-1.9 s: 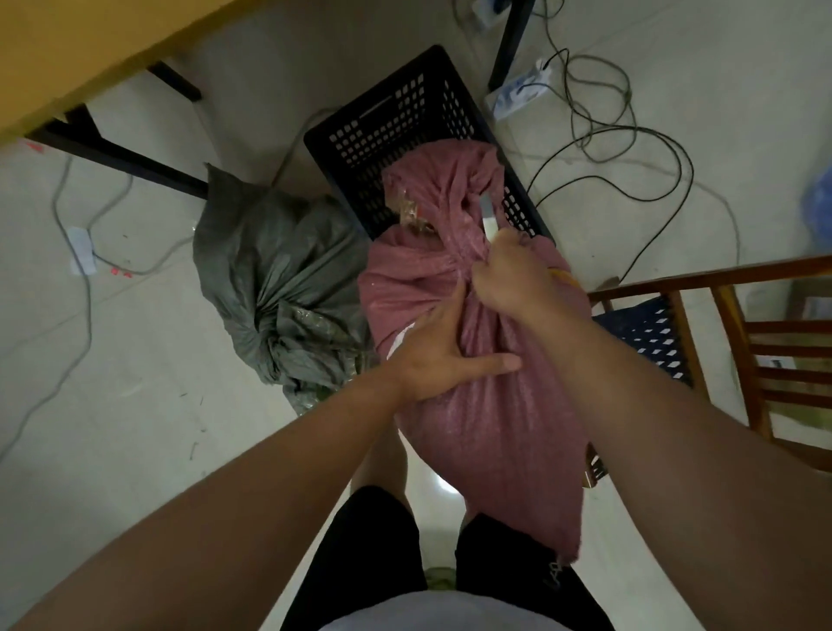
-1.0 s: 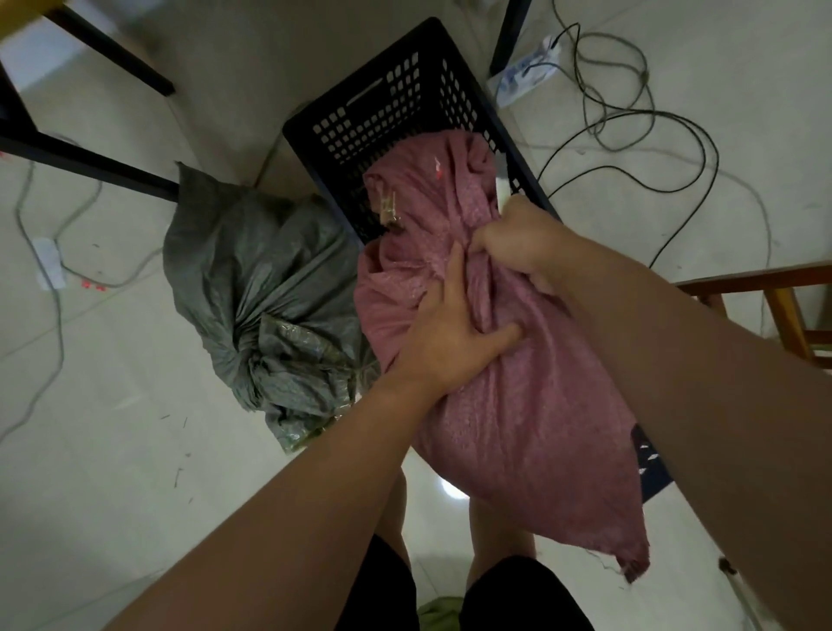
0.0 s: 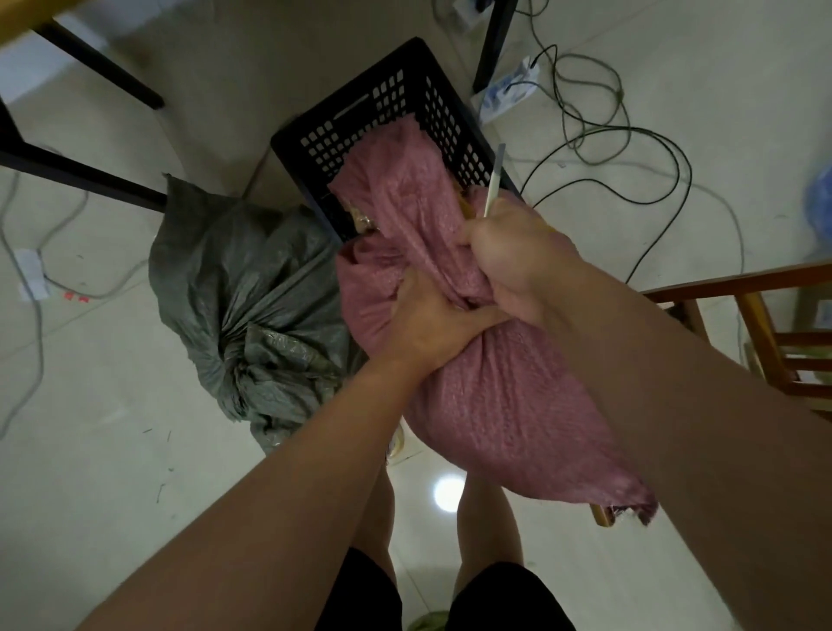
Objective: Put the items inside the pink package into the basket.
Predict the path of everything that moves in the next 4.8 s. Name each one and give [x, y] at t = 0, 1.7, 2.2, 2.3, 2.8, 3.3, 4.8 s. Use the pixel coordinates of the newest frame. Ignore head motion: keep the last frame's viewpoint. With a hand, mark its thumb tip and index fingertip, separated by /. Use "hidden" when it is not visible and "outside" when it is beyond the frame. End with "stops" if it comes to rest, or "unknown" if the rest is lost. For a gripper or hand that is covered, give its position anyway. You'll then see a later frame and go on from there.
pink woven sack with yellow tape: [474, 338] [442, 239] [411, 202] [409, 209] [418, 204] [413, 214] [389, 183]
white-handled knife: [494, 185] [603, 144] [533, 131] [521, 144] [506, 128] [486, 150] [477, 154]
left hand: [517, 297]/[474, 263] [375, 164]/[399, 174] [400, 158]/[304, 99] [415, 151]/[344, 80] [396, 139]/[389, 151] [432, 183]/[405, 168] [439, 231]/[434, 180]
right hand: [458, 234]/[452, 228] [520, 160]/[563, 174] [483, 149]/[514, 154] [470, 161]/[503, 164] [477, 140]/[482, 159] [442, 170]/[451, 179] [429, 175]/[441, 174]

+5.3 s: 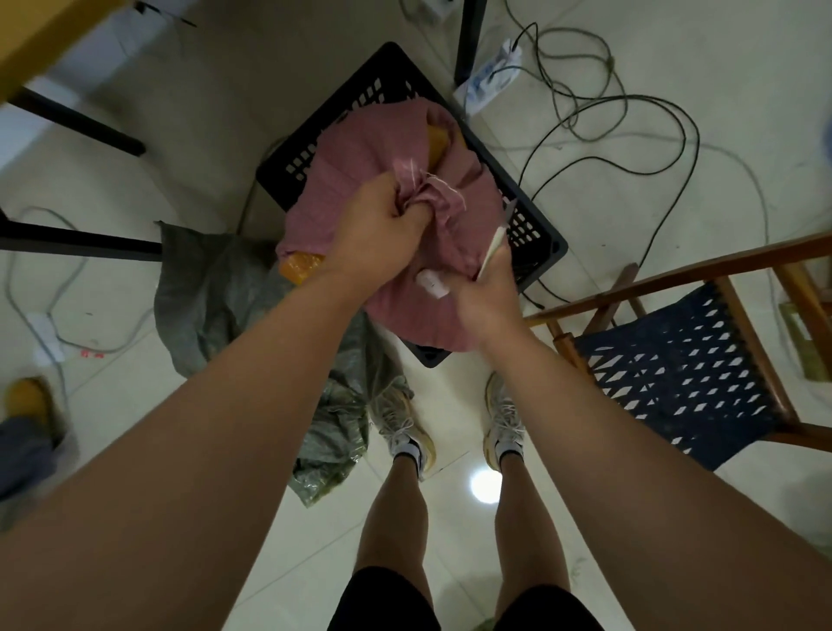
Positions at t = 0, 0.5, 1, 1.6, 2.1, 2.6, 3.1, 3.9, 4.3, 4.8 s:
pink woven sack with yellow tape: [403, 221] [417, 215] [432, 241] [400, 251] [381, 222] [380, 256] [396, 252] [364, 241] [373, 232] [374, 220]
white-handled knife: [497, 239] [556, 222] [591, 205] [689, 110] [728, 59] [790, 79] outside outside outside outside
left hand: [422, 196]/[424, 200] [317, 37]/[323, 61] [292, 79]/[323, 142] outside outside outside unknown
right hand: [419, 272]/[466, 248] [492, 243]/[500, 220] [515, 254]/[521, 232] [568, 217]/[576, 163] [652, 172]/[619, 124] [640, 177]/[661, 138] [678, 216]/[685, 160] [692, 185]/[669, 130] [709, 143]/[671, 75] [786, 65]/[761, 20]

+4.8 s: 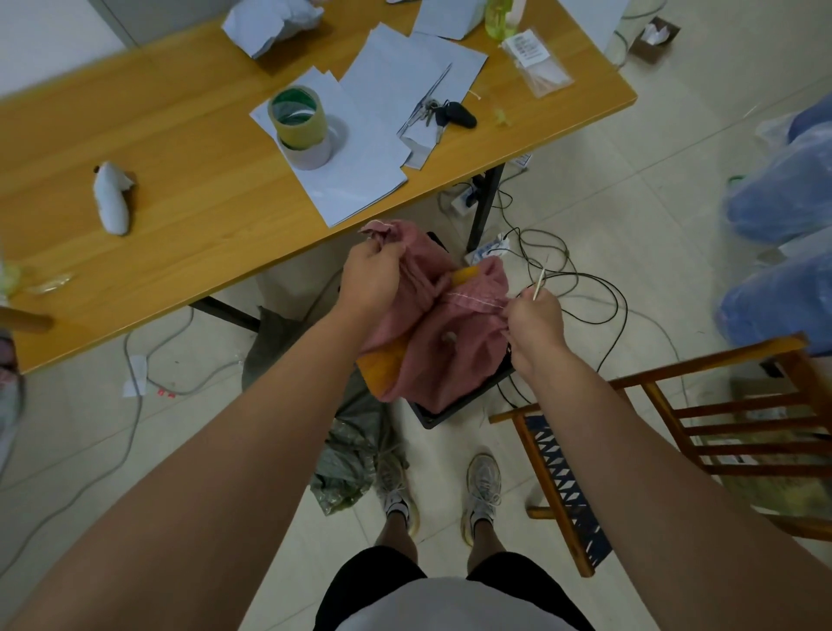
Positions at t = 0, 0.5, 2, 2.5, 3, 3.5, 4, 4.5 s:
pink woven sack with yellow tape: [433, 319] [432, 320] [446, 298] [443, 300] [435, 317] [447, 342] [452, 337] [453, 332]
white-handled knife: [541, 277] [552, 259] [577, 225] [581, 228] [506, 297] [541, 279] stops
left hand: [399, 244]/[411, 250] [396, 244]/[411, 253] [399, 192]/[409, 190] [401, 191]/[410, 193] [373, 234]/[365, 182] [372, 338]/[381, 297] [415, 262]/[408, 297] [431, 261]/[435, 274]
right hand: [517, 302]/[507, 295] [521, 293]/[513, 279] [523, 267]/[539, 257] [521, 274]/[527, 254] [471, 327]/[497, 309] [526, 282]/[523, 302] [517, 286]/[515, 278] [509, 285]/[523, 264]

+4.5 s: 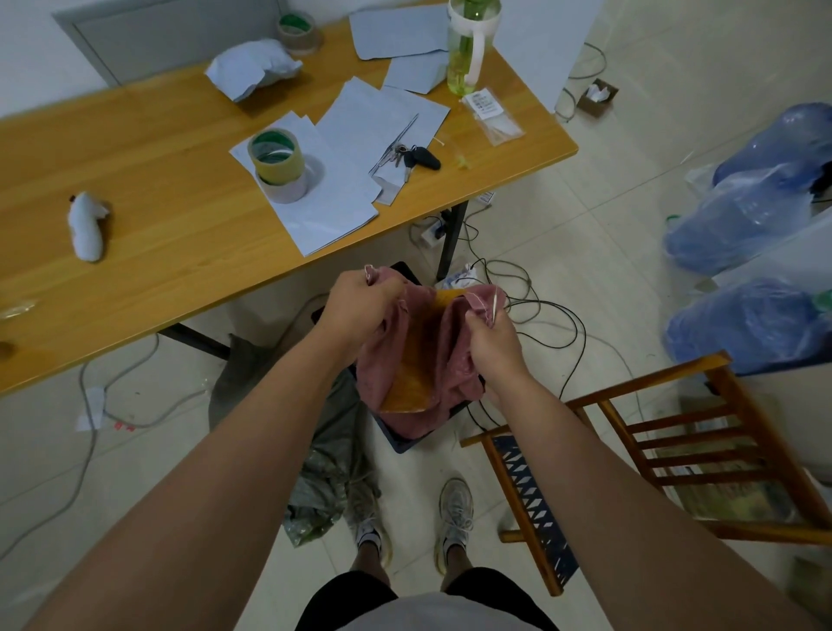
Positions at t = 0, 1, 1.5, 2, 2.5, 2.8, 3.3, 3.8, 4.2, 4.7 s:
pink woven sack with yellow tape: [419, 351] [416, 328] [414, 332] [406, 326] [408, 315] [406, 307] [406, 263] [409, 294] [422, 272] [411, 276]
white-handled knife: [494, 304] [520, 284] [518, 227] [521, 198] [520, 188] [527, 188] [529, 196] [545, 168] [565, 132] [554, 142]
left hand: [398, 287]/[402, 298] [379, 256]/[376, 251] [358, 290]/[357, 285] [349, 266]/[374, 259] [359, 255]/[365, 249] [361, 227]/[360, 231] [360, 100]/[355, 88] [374, 192]/[376, 182] [357, 151]/[358, 129] [319, 165]/[312, 155]
right hand: [468, 309]/[481, 290] [484, 305]/[476, 296] [472, 259]/[469, 250] [467, 229]/[467, 226] [476, 208]/[461, 209] [485, 194]/[461, 196] [488, 196]/[467, 197] [504, 172]/[478, 171] [529, 149]/[476, 137] [515, 162]/[478, 147]

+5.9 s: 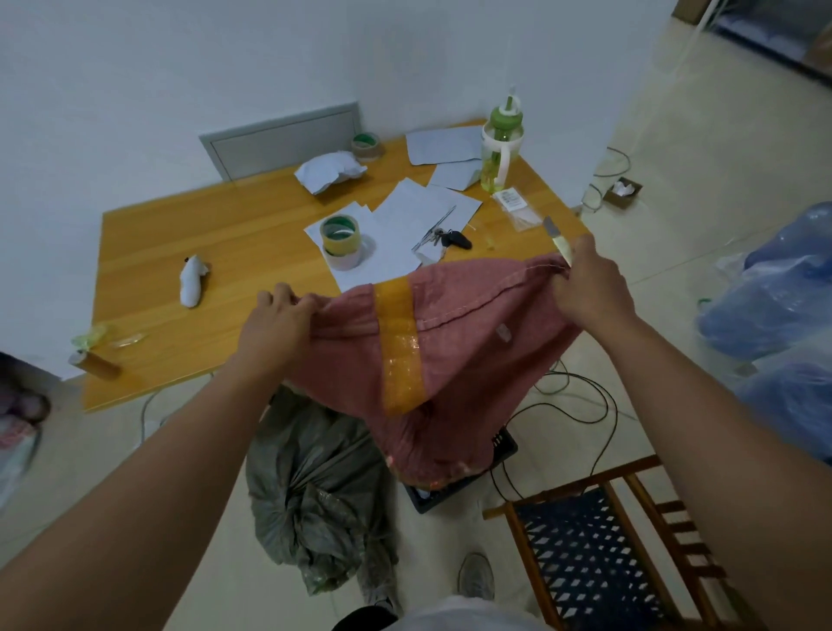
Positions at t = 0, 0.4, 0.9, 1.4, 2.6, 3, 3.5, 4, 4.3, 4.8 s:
pink woven sack with yellow tape: [435, 358] [428, 366] [420, 368] [403, 356] [381, 366] [375, 367] [397, 363] [406, 358] [406, 364] [415, 346]
white-handled knife: [559, 242] [564, 238] [503, 244] [463, 204] [477, 241] [433, 245] [435, 295] [459, 304] [467, 313] [472, 215]
left hand: [307, 324]/[319, 300] [319, 408]/[297, 352] [295, 364]/[297, 370] [301, 342]/[297, 342] [286, 337]/[273, 345] [322, 316]/[328, 345] [341, 274]/[376, 283] [373, 289]/[387, 291] [368, 275]/[391, 280] [282, 260]/[302, 251]
right hand: [565, 274]/[574, 257] [572, 268]/[584, 251] [508, 256]/[513, 262] [459, 230]/[464, 230] [453, 259]/[481, 272] [421, 268]/[431, 273] [428, 311]/[426, 315] [427, 302]/[444, 317] [434, 347]/[461, 330] [464, 259]/[470, 240]

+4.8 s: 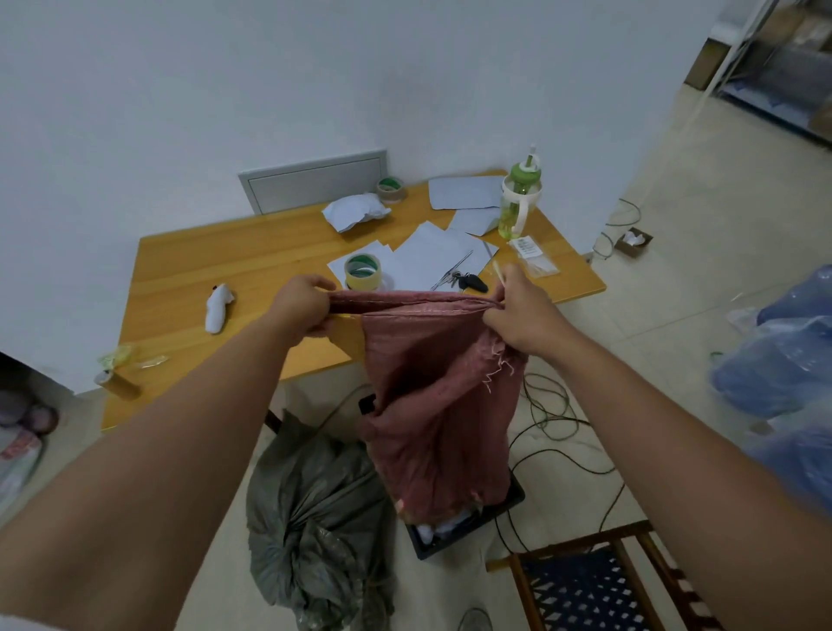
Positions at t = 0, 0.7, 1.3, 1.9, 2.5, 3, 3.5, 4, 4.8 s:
pink woven sack with yellow tape: [435, 390] [414, 315] [369, 323] [357, 373] [398, 386] [402, 384] [383, 331] [391, 321] [357, 401]
white-handled knife: [498, 271] [551, 171] [473, 167] [435, 134] [462, 157] [421, 202] [454, 204] [470, 181] [387, 296]
left hand: [315, 300]/[333, 292] [337, 178]/[342, 167] [272, 149]/[254, 174] [276, 309]/[246, 178] [373, 283]/[371, 298] [327, 270]/[356, 260] [289, 212]/[301, 213] [337, 235]/[341, 229] [309, 358]/[307, 357]
right hand: [488, 311]/[495, 294] [556, 220]/[574, 188] [480, 205]/[478, 198] [404, 196]/[443, 183] [443, 207]/[471, 191] [379, 256]/[417, 241] [420, 252]/[433, 232] [418, 217]/[441, 204] [361, 347]/[389, 321]

